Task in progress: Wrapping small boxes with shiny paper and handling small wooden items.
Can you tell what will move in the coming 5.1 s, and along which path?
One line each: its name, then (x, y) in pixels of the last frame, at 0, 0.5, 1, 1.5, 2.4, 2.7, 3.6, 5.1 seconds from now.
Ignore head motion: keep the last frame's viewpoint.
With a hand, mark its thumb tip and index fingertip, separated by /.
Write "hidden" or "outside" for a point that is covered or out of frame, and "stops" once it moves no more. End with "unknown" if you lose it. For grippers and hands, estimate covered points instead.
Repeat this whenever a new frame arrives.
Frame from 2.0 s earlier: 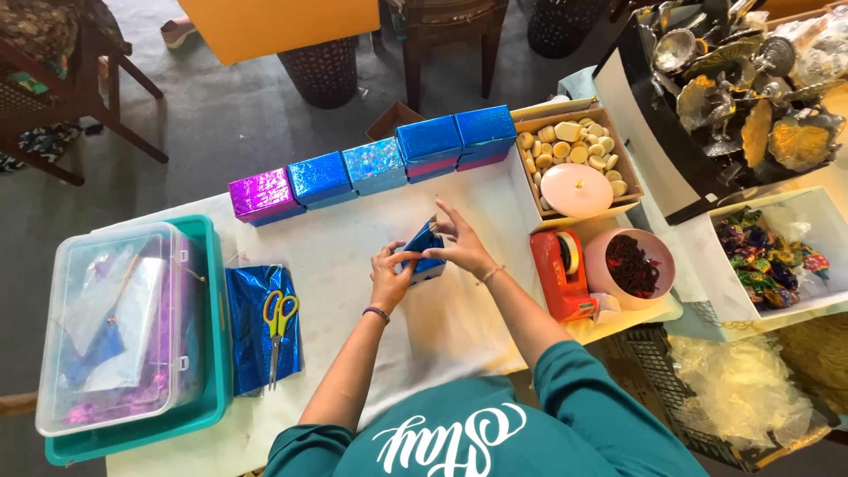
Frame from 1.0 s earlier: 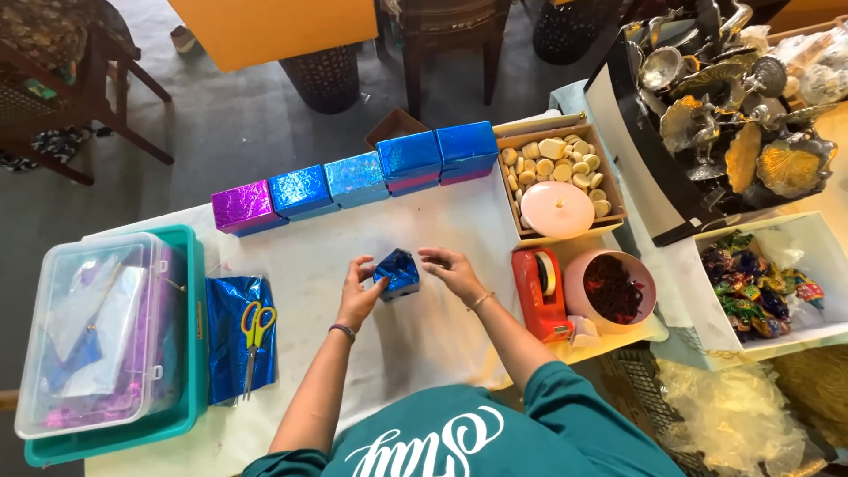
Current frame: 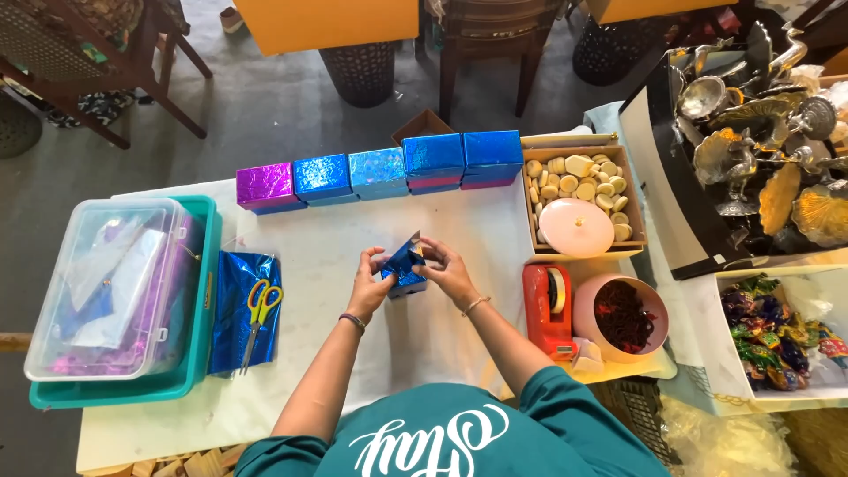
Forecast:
left hand: (396, 274)/(383, 251) (398, 279)/(399, 275) (400, 278)/(404, 269) (399, 280)/(404, 267) (396, 280)/(398, 266) (396, 261)/(386, 257) (414, 280)/(395, 255) (397, 263)/(399, 257)
right hand: (415, 269)/(420, 239) (417, 247)/(415, 236) (436, 262)/(428, 255) (425, 265)/(424, 261) (415, 289)/(414, 269) (415, 291)/(412, 271) (415, 291)/(412, 278) (415, 288)/(404, 270)

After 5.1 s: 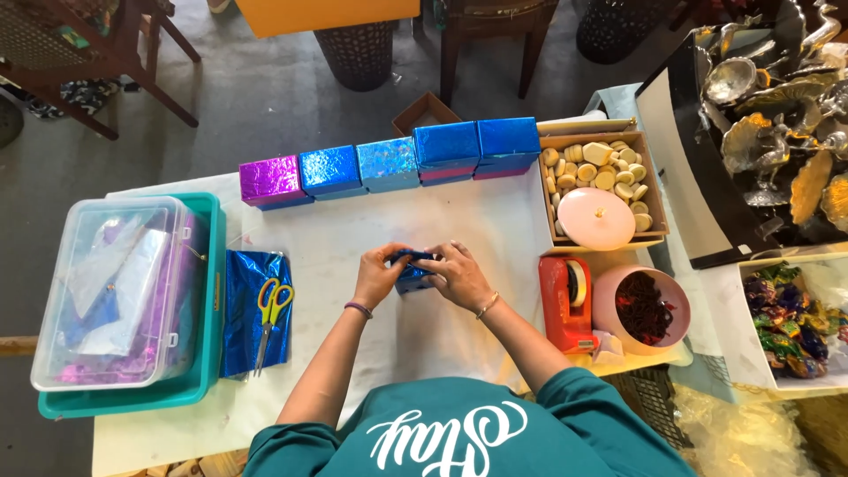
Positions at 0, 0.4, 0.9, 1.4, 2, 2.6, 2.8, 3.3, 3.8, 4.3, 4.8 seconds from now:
left hand: (408, 257)/(410, 250) (402, 266)/(409, 257) (409, 268)/(409, 263) (405, 263)/(407, 262) (403, 290)/(408, 274) (405, 287)/(407, 277) (405, 286)/(408, 275) (401, 276)/(407, 265) (397, 271)/(404, 261) stops
right hand: (428, 282)/(417, 263) (427, 282)/(421, 261) (425, 283)/(418, 258) (425, 282)/(420, 256) (425, 282)/(418, 274) (426, 280)/(421, 270) (426, 282)/(421, 268) (429, 272)/(430, 248) (582, 322)/(585, 323) (587, 326)/(588, 330) (592, 343)/(591, 345)

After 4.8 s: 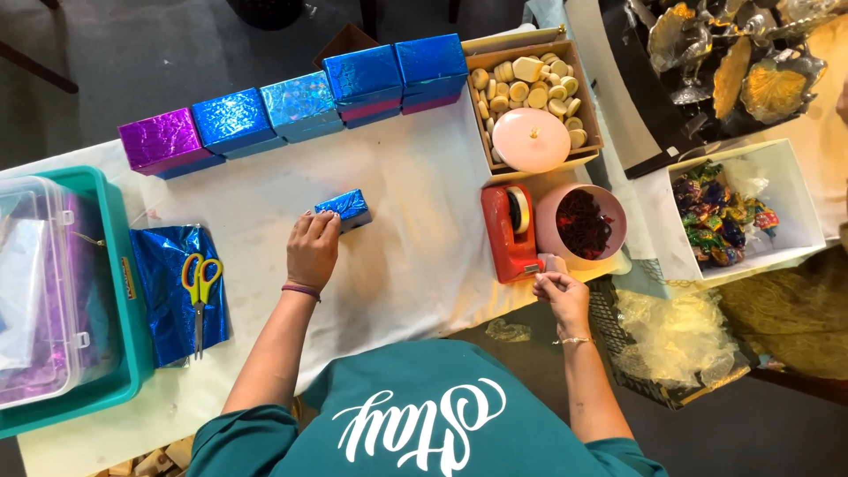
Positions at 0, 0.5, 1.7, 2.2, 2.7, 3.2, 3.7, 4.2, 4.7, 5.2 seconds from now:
small box wrapped in shiny blue paper: (342, 212) (343, 213) (370, 225) (368, 227) (353, 223) (346, 223) (358, 222) (355, 226) (278, 137) (301, 90)
left hand: (334, 226)/(337, 215) (337, 228)/(339, 218) (380, 253)/(389, 239) (374, 250)/(380, 237) (347, 248)/(347, 235) (334, 249)/(337, 232) (339, 237)/(331, 233) (334, 241)/(320, 226) (255, 151)/(256, 153) (278, 93)/(276, 104)
right hand: (541, 275)/(540, 277) (542, 285)/(545, 285) (398, 229)/(412, 224) (387, 231)/(413, 234) (369, 241)/(378, 240) (364, 238)/(366, 210) (363, 256)/(347, 241) (387, 239)/(391, 198) (414, 232)/(416, 218) (426, 241)/(426, 232)

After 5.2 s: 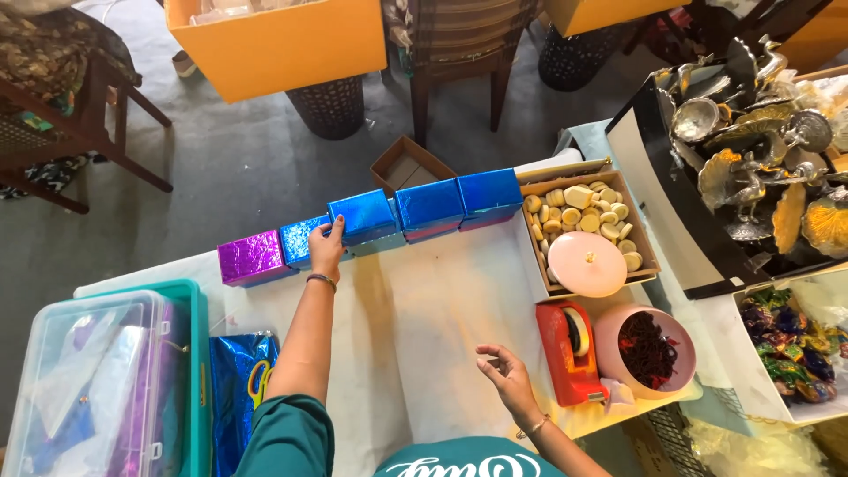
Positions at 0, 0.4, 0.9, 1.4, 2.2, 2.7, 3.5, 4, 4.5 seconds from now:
small box wrapped in shiny blue paper: (362, 216) (365, 220) (365, 217) (380, 211) stops
plain wooden block: hidden hidden hidden hidden hidden hidden hidden (358, 472) (459, 330)
small pale pink wiping cloth: (617, 395) (617, 395) (617, 395) (617, 395) (617, 395) (617, 395) (617, 395) (617, 395) (663, 406)
left hand: (340, 216)/(336, 223) (347, 219)/(341, 228) (345, 220)/(340, 231) (379, 377)/(359, 346) outside outside outside (346, 461)/(345, 454) (458, 358)/(426, 304)
right hand: (479, 362)/(478, 350) (483, 362)/(482, 349) (480, 367)/(478, 359) (469, 389)/(472, 352) (476, 438)/(474, 406) (486, 449)/(488, 417) outside/(483, 443) (581, 391)/(585, 377) (646, 414)/(652, 389)

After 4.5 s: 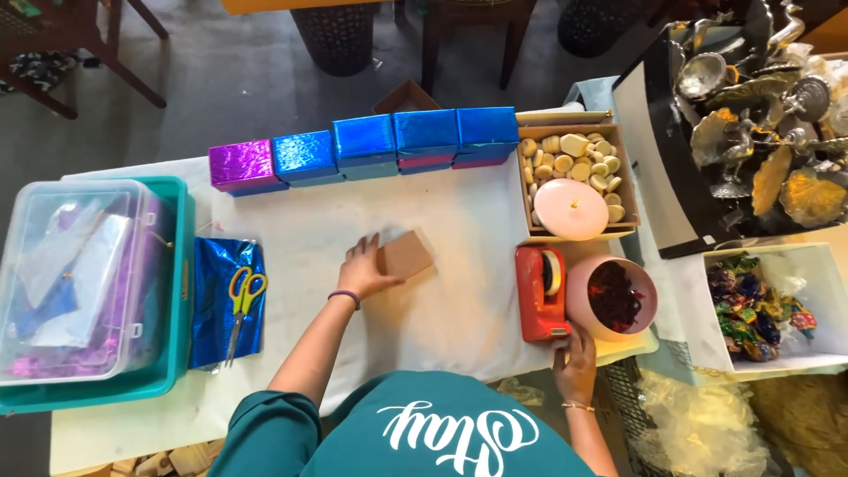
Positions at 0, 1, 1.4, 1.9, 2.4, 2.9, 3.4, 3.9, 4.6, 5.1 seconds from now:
plain wooden block: (404, 257) (382, 261) (359, 267) (361, 266) (396, 259) (402, 278) (407, 280) (414, 281) stops
small pale pink wiping cloth: (578, 339) (352, 254) (371, 258) (377, 252) (379, 258) (391, 280) (400, 280) (407, 276) (434, 250) (433, 254)
left hand: (400, 282)/(376, 230) (361, 288)/(341, 246) (364, 294)/(344, 250) (377, 290)/(350, 245) (393, 286)/(380, 257) (403, 299)/(402, 288) (403, 300)/(406, 285) (407, 300)/(403, 291) (411, 299)/(408, 278) (410, 301)/(412, 275)
right hand: (562, 344)/(569, 323) (366, 291)/(347, 268) (369, 262)/(369, 248) (381, 257)/(374, 232) (379, 274)/(375, 251) (380, 285)/(376, 277) (391, 280)/(380, 272) (399, 271)/(392, 269) (429, 245)/(422, 247) (427, 255)/(422, 255)

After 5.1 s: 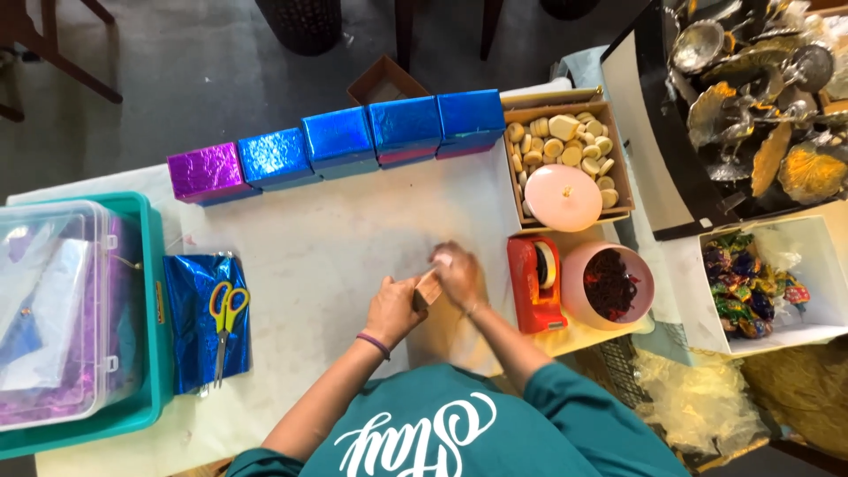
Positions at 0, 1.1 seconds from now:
small pale pink wiping cloth: (443, 260) (417, 278)
right hand: (437, 261)/(432, 260) (411, 282)/(405, 277)

